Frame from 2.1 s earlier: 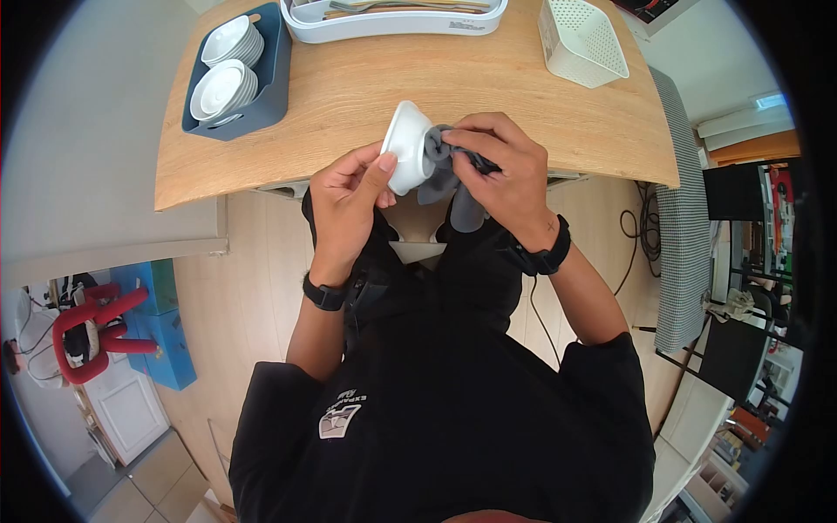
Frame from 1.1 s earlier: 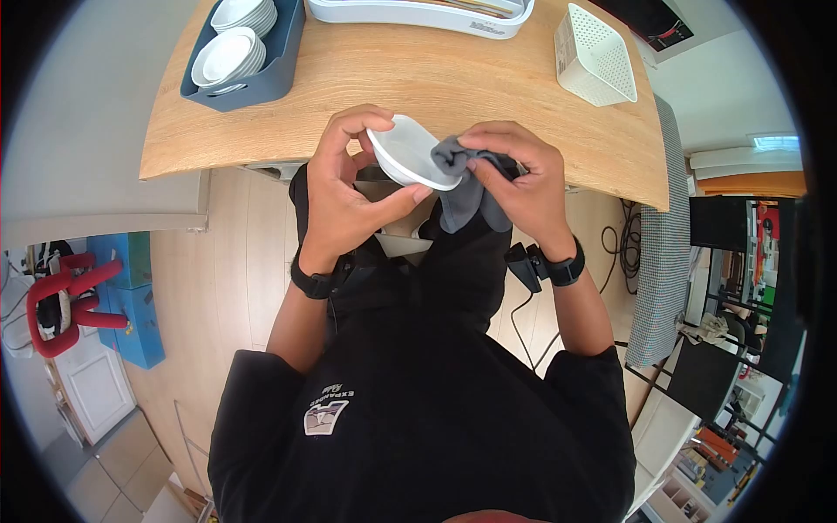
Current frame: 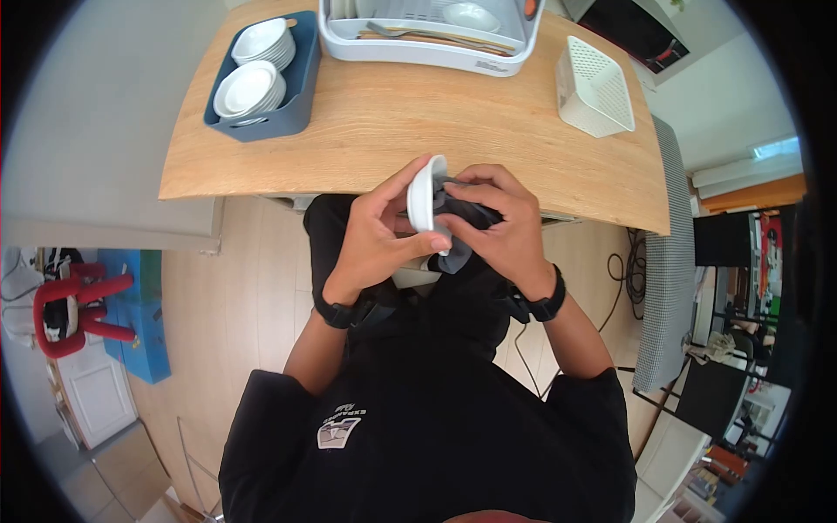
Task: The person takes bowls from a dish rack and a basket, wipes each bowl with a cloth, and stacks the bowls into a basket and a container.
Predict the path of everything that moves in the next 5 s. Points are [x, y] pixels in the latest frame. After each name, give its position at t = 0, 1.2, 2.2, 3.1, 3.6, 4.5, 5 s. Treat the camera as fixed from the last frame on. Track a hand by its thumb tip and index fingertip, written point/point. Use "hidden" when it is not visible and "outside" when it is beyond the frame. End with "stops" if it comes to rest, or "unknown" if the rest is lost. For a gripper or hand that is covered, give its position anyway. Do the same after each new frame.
small white squarish bowl: [425, 200] [427, 204] [442, 195] [431, 207] [417, 205] [417, 168] [423, 178]
gray cloth: [460, 220] [461, 251] [472, 246] [475, 223] [477, 222] [462, 233] [445, 246]
left hand: [451, 242]/[428, 156] [450, 261]/[432, 159] [465, 258]/[448, 154] [440, 231]/[432, 161] [387, 180]/[421, 171] [396, 178]/[403, 133] [400, 170]/[412, 145]
right hand: [451, 215]/[451, 186] [459, 227]/[450, 221] [477, 215]/[467, 206] [493, 200]/[488, 189] [492, 202]/[487, 191] [476, 215]/[470, 206] [462, 236]/[452, 226]

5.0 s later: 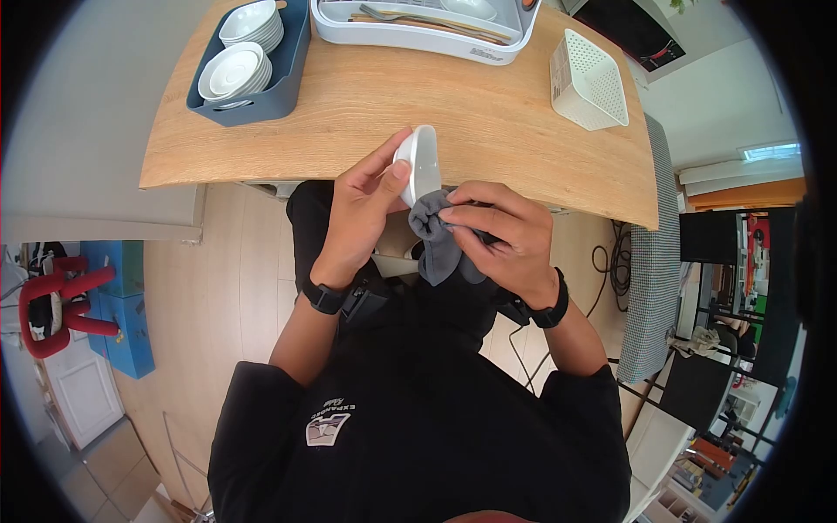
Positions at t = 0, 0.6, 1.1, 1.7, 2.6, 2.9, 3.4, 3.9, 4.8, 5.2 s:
small white squarish bowl: [418, 165] [444, 202] [436, 184] [435, 191] [435, 200] [431, 181] [416, 170] [420, 199] [417, 241] [407, 199]
gray cloth: [441, 235] [470, 225] [455, 247] [459, 227] [468, 212] [455, 247] [492, 208] [475, 240] [471, 269] [443, 298]
left hand: [396, 155]/[407, 130] [445, 215]/[446, 162] [440, 204]/[430, 144] [447, 215]/[438, 152] [439, 205]/[433, 171] [436, 207]/[423, 149] [367, 151]/[395, 132] [462, 229]/[413, 148] [392, 263]/[424, 175] [398, 223]/[392, 145]
right hand: [458, 225]/[449, 214] [478, 195]/[474, 178] [460, 216]/[452, 204] [456, 204]/[456, 179] [470, 192]/[467, 181] [451, 218]/[445, 205] [499, 185]/[502, 165] [480, 215]/[484, 197] [475, 241]/[484, 221] [444, 273]/[447, 260]

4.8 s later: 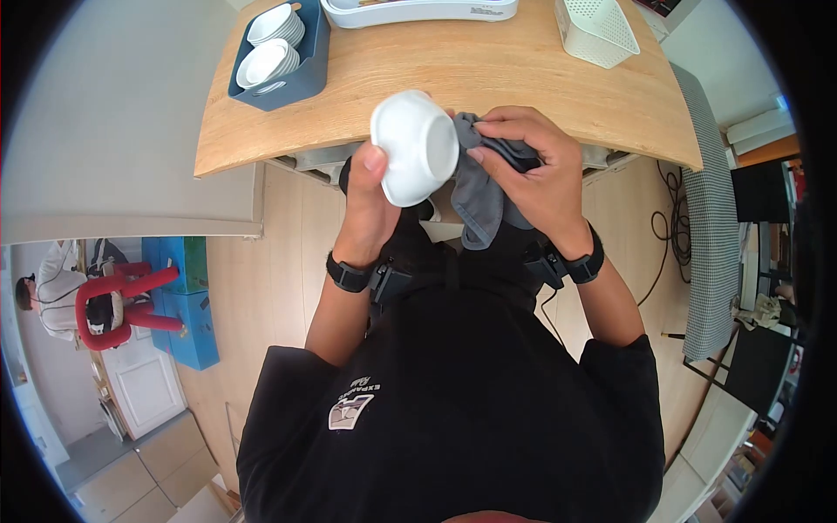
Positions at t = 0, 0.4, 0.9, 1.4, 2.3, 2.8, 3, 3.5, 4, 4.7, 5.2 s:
small white squarish bowl: [415, 146] [407, 119] [389, 123] [399, 130] [390, 132] [401, 113] [409, 114] [390, 120] [271, 101] [252, 25] [274, 19]
gray cloth: [481, 179] [450, 201] [443, 141] [429, 134] [453, 151] [427, 169] [432, 157] [494, 117] [679, 103] [655, 119] [659, 120]
left hand: [375, 146]/[422, 100] [390, 127]/[393, 84] [362, 125]/[393, 92] [391, 135]/[401, 93] [356, 127]/[395, 101] [395, 116]/[389, 88] [405, 125]/[398, 93] [376, 124]/[392, 92] [251, 98]/[270, 70] [263, 11]/[228, 29] [291, 11]/[255, 27]
right hand: [481, 153]/[482, 128] [450, 179]/[444, 159] [448, 123]/[435, 102] [438, 115]/[423, 96] [454, 130]/[445, 110] [431, 153]/[418, 140] [440, 141]/[424, 124] [508, 83]/[507, 62] [686, 82]/[694, 79] [629, 97]/[634, 90] [631, 97]/[636, 89]

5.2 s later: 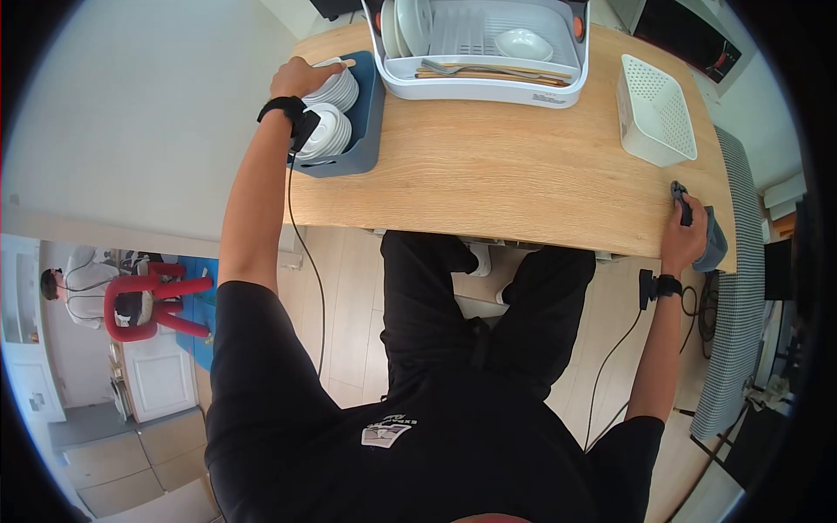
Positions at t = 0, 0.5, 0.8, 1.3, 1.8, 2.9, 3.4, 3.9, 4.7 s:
gray cloth: [702, 231] [705, 233] [706, 233] [706, 232] [708, 231] [708, 234] [707, 233] [705, 231] [567, 208]
small white squarish bowl: [523, 43] [523, 43] [523, 43] [523, 43] [523, 43] [523, 43] [517, 28] [529, 107] [522, 210]
left hand: [345, 69]/[308, 78] [353, 69]/[305, 77] [398, 38]/[376, 33] [617, 247]/[632, 236] [675, 297]/[689, 283] [546, 66]/[510, 28] [532, 49]/[499, 9] [522, 93]/[527, 93] [509, 218]/[518, 203]
right hand: [680, 203]/[687, 194] [680, 204]/[686, 196] [680, 203]/[686, 195] [679, 203]/[686, 196] [680, 205]/[686, 196] [679, 208]/[685, 199] [680, 206]/[687, 198] [678, 206]/[684, 198] [581, 194]/[580, 176]

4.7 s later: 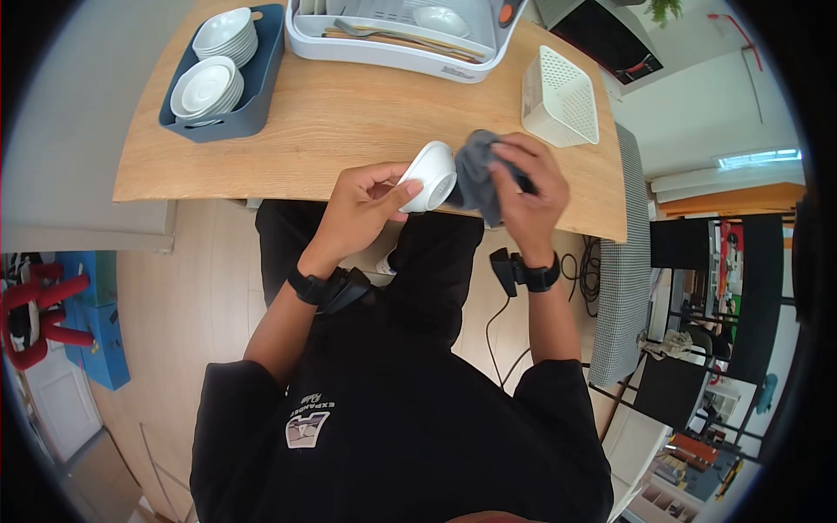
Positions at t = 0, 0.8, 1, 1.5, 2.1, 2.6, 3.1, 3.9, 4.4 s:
gray cloth: [480, 175] [428, 201] [412, 215] [453, 205] [431, 233] [422, 229] [406, 256] [420, 248] [419, 216]
small white squarish bowl: [428, 177] [375, 146] [383, 152] [405, 201] [394, 186] [392, 204] [389, 198] [392, 205] [390, 206]
left hand: [418, 183]/[425, 169] [358, 164]/[376, 152] [373, 174]/[380, 164] [384, 204]/[394, 199] [364, 177]/[374, 159] [391, 192]/[408, 171] [398, 219]/[392, 158] [399, 226]/[390, 166] [366, 199]/[379, 169]
right hand: [494, 164]/[497, 146] [430, 194]/[431, 174] [417, 206]/[416, 186] [449, 189]/[453, 169] [430, 200]/[435, 173] [413, 208]/[416, 189] [406, 229]/[401, 211] [412, 228]/[411, 207] [417, 216]/[412, 189]

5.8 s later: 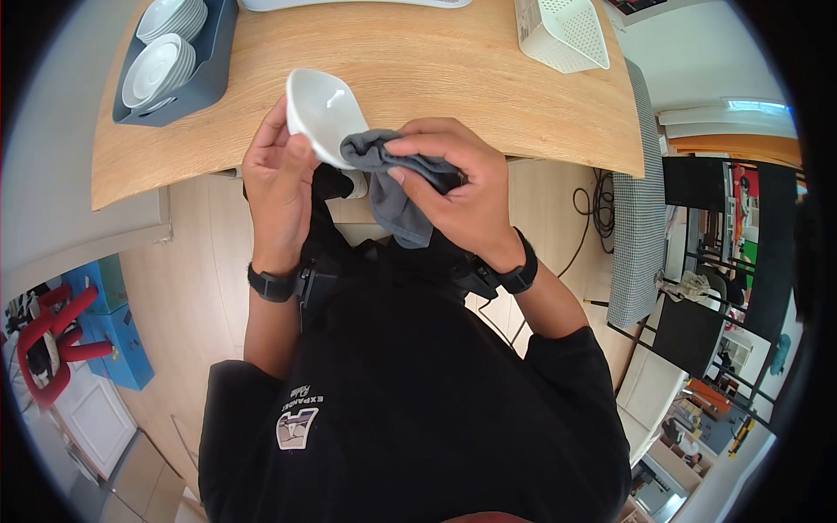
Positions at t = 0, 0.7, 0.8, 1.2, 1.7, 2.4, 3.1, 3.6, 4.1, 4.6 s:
gray cloth: [395, 184] [401, 159] [396, 176] [387, 154] [389, 184] [404, 169] [414, 171] [410, 178] [415, 164] [409, 195]
small white squarish bowl: [326, 119] [357, 160] [354, 154] [366, 165] [355, 141] [328, 130] [340, 145] [346, 173] [379, 193] [337, 150]
left hand: [299, 131]/[295, 93] [346, 171]/[346, 116] [342, 164]/[341, 110] [342, 153]/[361, 123] [328, 138]/[342, 107] [287, 124]/[316, 97] [295, 179]/[321, 97] [333, 225]/[363, 123] [371, 250]/[377, 139] [346, 199]/[334, 102]
right hand: [399, 173]/[393, 146] [409, 147]/[390, 134] [402, 166]/[378, 156] [402, 149]/[380, 139] [390, 165]/[375, 151] [418, 157]/[397, 148] [435, 164]/[422, 161] [431, 168]/[413, 158] [428, 160]/[413, 143] [411, 171]/[398, 149]

